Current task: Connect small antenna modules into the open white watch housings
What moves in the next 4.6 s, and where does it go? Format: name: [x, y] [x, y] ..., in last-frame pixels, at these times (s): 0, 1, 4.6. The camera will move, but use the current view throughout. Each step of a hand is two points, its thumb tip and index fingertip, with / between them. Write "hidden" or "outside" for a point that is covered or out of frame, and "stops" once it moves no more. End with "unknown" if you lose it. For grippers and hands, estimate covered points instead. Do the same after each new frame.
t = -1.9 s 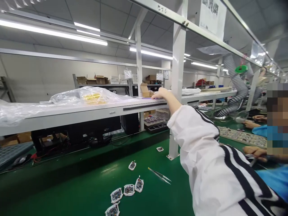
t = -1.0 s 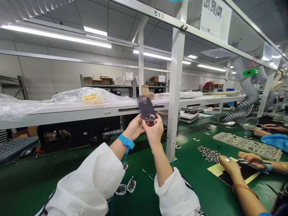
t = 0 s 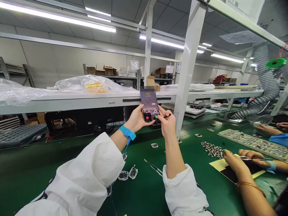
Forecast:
left hand: [145, 104]/[150, 105] [151, 120]/[150, 103] unknown

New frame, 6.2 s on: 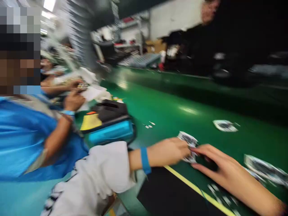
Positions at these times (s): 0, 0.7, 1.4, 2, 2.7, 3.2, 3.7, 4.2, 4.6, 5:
black pressing tool: [208, 161] [207, 162] [207, 163] [206, 163] [206, 164] [206, 163] [205, 163] [205, 163] [206, 162] [219, 161]
left hand: [191, 162]/[187, 160] [189, 155]/[191, 156] [188, 160]/[190, 153] [190, 160]/[189, 156] [191, 156]/[188, 156] [191, 155]/[186, 156] [191, 157]/[187, 158] [190, 156]/[185, 156] [189, 157]/[189, 157] [187, 155]/[190, 157]
right hand: [196, 162]/[187, 154] [191, 160]/[191, 151] [190, 159]/[188, 148] [191, 159]/[189, 150] [192, 159]/[189, 148] [190, 160]/[188, 148] [191, 160]/[189, 149] [191, 160]/[188, 148] [193, 161]/[190, 146] [215, 161]/[204, 154]

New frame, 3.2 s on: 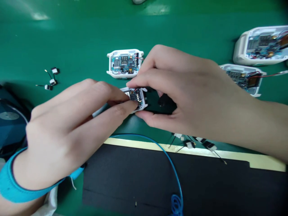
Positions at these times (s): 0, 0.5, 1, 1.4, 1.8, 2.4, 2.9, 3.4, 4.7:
open white watch housing: [135, 99] [136, 99] [136, 99] [135, 99] [131, 101] [134, 102] [134, 103] [132, 104] [134, 110]
black pressing tool: [165, 102] [164, 100] [163, 100] [165, 101] [190, 89] [182, 83] hidden [169, 90] hidden
left hand: [129, 109]/[131, 109] [131, 113]/[133, 111] [130, 110]/[130, 109] [130, 114]/[134, 110] [123, 114]/[134, 110] [128, 117]/[135, 109] [133, 112]/[135, 108] [128, 107]/[122, 111] [133, 126]/[139, 115]
right hand: [139, 112]/[133, 89] [141, 110]/[135, 89] [141, 109]/[133, 88] [141, 114]/[131, 83] [182, 95]/[160, 87] [175, 94]/[166, 86] unknown

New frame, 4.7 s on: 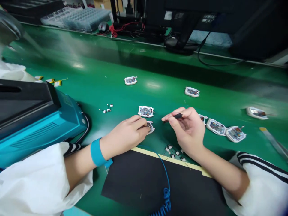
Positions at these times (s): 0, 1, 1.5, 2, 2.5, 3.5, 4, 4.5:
open white watch housing: [149, 127] [147, 135] [149, 130] [151, 132] [151, 129] [148, 129] [146, 129] [146, 122]
left hand: [149, 133]/[150, 131] [148, 141]/[153, 120] [149, 137]/[155, 112] [153, 140]/[153, 113] [153, 138]/[151, 112] [153, 139]/[147, 117] [153, 139]/[147, 118] [153, 133]/[148, 111]
right hand: [169, 119]/[176, 121] [150, 137]/[147, 133] [153, 128]/[154, 130] [157, 126]/[146, 126] [152, 123]/[150, 124] [151, 127]/[151, 129] [146, 122]/[147, 123] [120, 73]/[115, 71]

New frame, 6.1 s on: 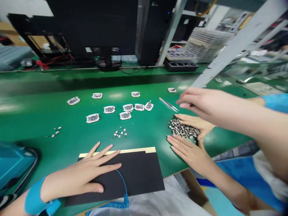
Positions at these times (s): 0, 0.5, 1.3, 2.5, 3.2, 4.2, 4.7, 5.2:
pile of small antenna modules: [184, 129] [184, 129] [142, 132] [122, 136] [119, 137] [122, 140] [126, 140] [120, 136]
black sheet with yellow edge: [118, 174] [123, 175] [131, 177] [131, 177] [127, 176] [129, 175] stops
right hand: [181, 105]/[180, 108] [181, 153]/[163, 150] [149, 125]/[140, 120] [150, 128]/[140, 128] [142, 132]/[134, 132] [129, 129]/[117, 128] [128, 130]/[115, 131] [35, 202]/[53, 188]

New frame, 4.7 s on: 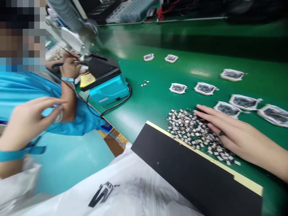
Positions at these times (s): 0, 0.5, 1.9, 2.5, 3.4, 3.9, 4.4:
open white watch housing: [171, 58] [171, 58] [171, 58] [161, 58] [165, 81] stops
open white watch housing: [232, 75] [232, 75] [232, 75] [232, 75] [232, 75] [232, 75] [208, 75]
pile of small antenna modules: [198, 133] [193, 124] stops
right hand: [218, 128]/[198, 114] [127, 119]/[134, 118] [171, 51]/[173, 50] [157, 59]/[161, 56] [163, 62]/[165, 63] [176, 59]/[178, 55] [209, 71]/[213, 65]

